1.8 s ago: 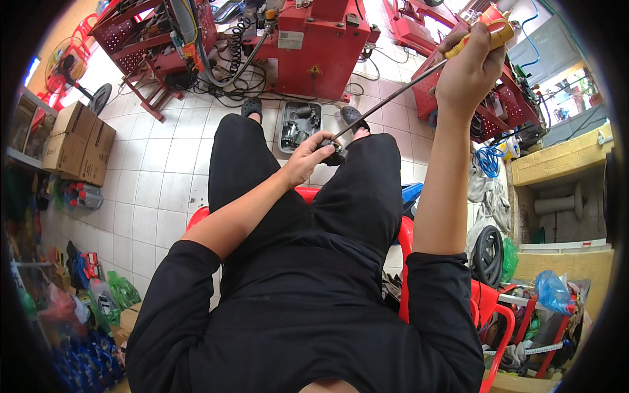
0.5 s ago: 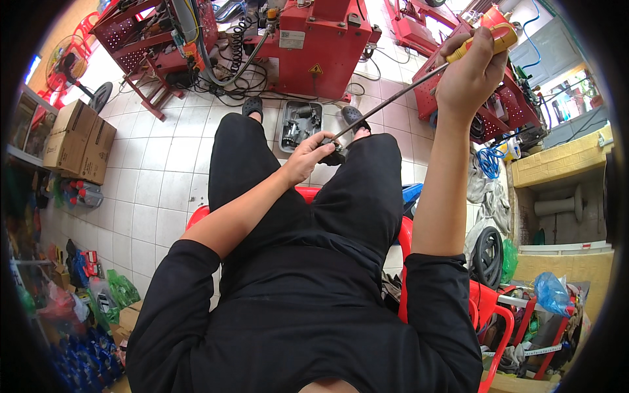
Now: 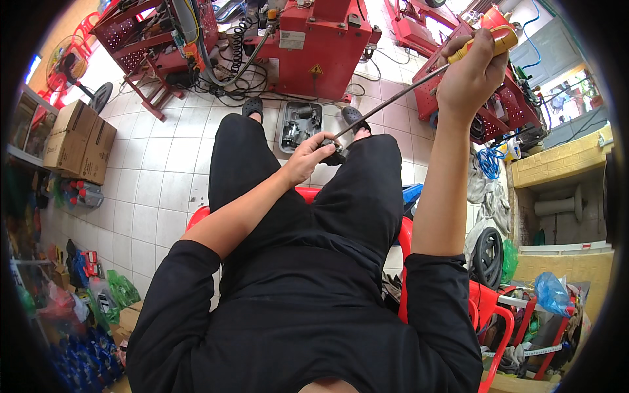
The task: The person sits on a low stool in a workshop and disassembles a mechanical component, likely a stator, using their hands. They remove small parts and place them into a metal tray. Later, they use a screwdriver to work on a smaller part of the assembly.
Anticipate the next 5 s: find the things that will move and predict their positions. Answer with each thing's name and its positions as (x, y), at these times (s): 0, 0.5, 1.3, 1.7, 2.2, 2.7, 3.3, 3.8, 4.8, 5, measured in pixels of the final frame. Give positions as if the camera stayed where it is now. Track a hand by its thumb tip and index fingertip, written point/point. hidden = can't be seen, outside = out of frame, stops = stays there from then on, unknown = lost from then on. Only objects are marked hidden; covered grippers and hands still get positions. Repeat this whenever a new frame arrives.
long screwdriver with yellow and red handle: (454, 59) (453, 57) (465, 79) (452, 134) (416, 164) (397, 97) (371, 136) (382, 133) (403, 129) (404, 150)
small dark metal mechanical part: (333, 153) (334, 153) (336, 152) (335, 149) (323, 145) (321, 115) (326, 128) stops
left hand: (331, 146)/(339, 144) (332, 149)/(338, 145) (334, 152)/(338, 144) (334, 150)/(339, 141) (335, 155)/(332, 139) (339, 127)/(326, 110) (344, 138)/(332, 125) stops
right hand: (486, 33)/(475, 33) (482, 30)/(476, 31) (513, 68)/(492, 56) (526, 172)/(507, 69) (403, 221)/(457, 80) (431, 118)/(451, 19) (394, 174)/(431, 84) (409, 171)/(427, 83) (429, 156)/(433, 78) (374, 180)/(426, 127)

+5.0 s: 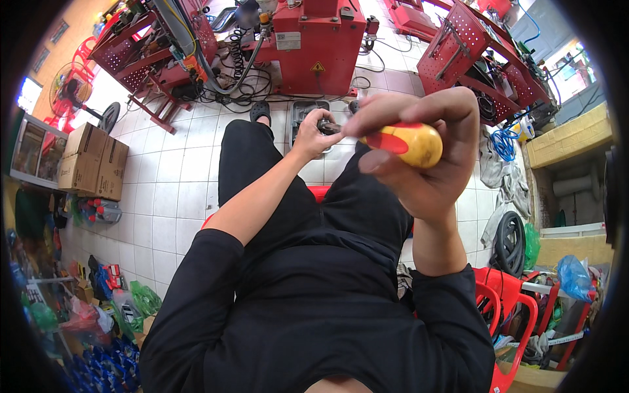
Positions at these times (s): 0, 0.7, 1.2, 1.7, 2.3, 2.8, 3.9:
long screwdriver with yellow and red handle: (381, 138) (397, 144) (390, 147) (385, 142) (385, 148) (390, 130) (396, 140)
right hand: (355, 173)/(402, 108) (370, 182)/(404, 102) (428, 175)/(377, 126) (420, 160)/(385, 112) (417, 173)/(385, 116) (413, 149)/(402, 94) (438, 175)/(405, 109)

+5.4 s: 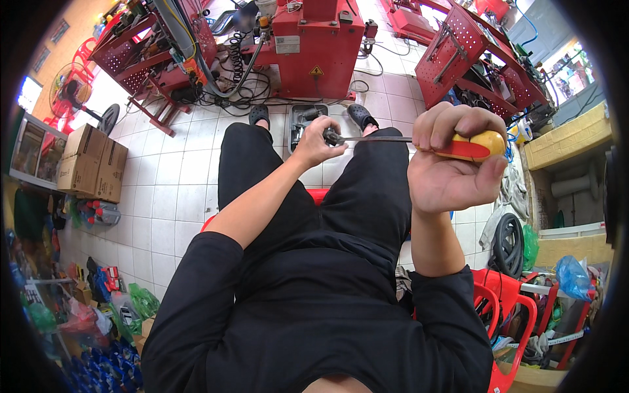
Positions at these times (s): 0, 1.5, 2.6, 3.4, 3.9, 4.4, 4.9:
long screwdriver with yellow and red handle: (442, 146) (404, 143) (427, 141) (391, 122) (394, 121) (400, 128) (422, 145)
right hand: (508, 162)/(461, 119) (428, 146)/(460, 94) (417, 164)/(442, 87) (416, 138)/(435, 78) (433, 137)/(442, 70) (446, 145)/(434, 67) (426, 159)/(426, 109)

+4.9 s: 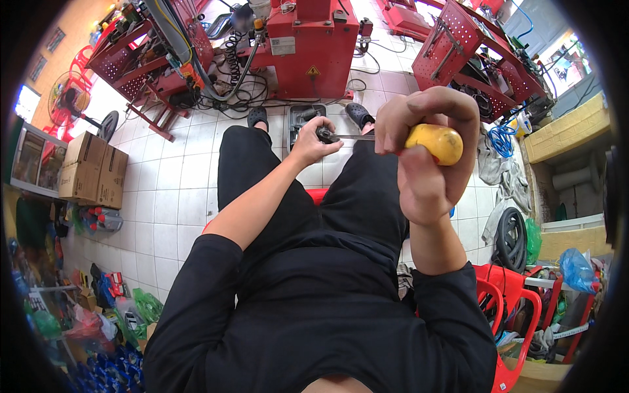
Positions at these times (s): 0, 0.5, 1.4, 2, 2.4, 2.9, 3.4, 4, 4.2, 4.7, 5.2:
long screwdriver with yellow and red handle: (412, 140) (384, 152) (406, 142) (386, 144) (417, 168) (411, 146) (418, 167) (425, 170) (428, 246) (408, 246) (412, 239)
right hand: (415, 155)/(415, 104) (440, 203)/(395, 134) (498, 170)/(404, 97) (465, 187)/(409, 116) (475, 190)/(406, 147) (469, 173)/(418, 116) (475, 193)/(411, 145) (518, 308)/(483, 234) (518, 387)/(495, 373) outside/(489, 391) outside/(489, 392)

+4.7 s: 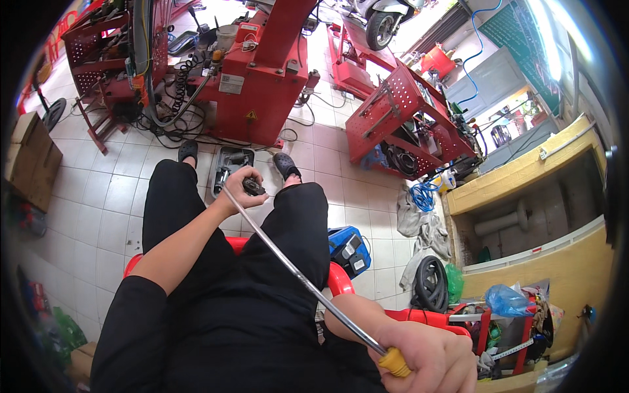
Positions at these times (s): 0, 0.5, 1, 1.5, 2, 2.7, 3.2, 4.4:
long screwdriver with yellow and red handle: (332, 308) (335, 302) (332, 299) (333, 296) (331, 296) (327, 291) (324, 193) (274, 139)
small dark metal mechanical part: (253, 186) (257, 187) (256, 187) (256, 187) (255, 187) (254, 189) (232, 147) (230, 143)
left hand: (265, 197)/(257, 184) (268, 198)/(260, 185) (268, 198)/(260, 185) (268, 199)/(260, 186) (267, 198)/(259, 186) (265, 199)/(257, 187) (248, 155)/(237, 147) (237, 138)/(229, 139)
right hand: outside outside outside outside outside outside (360, 304)/(367, 268) (277, 127)/(275, 128)

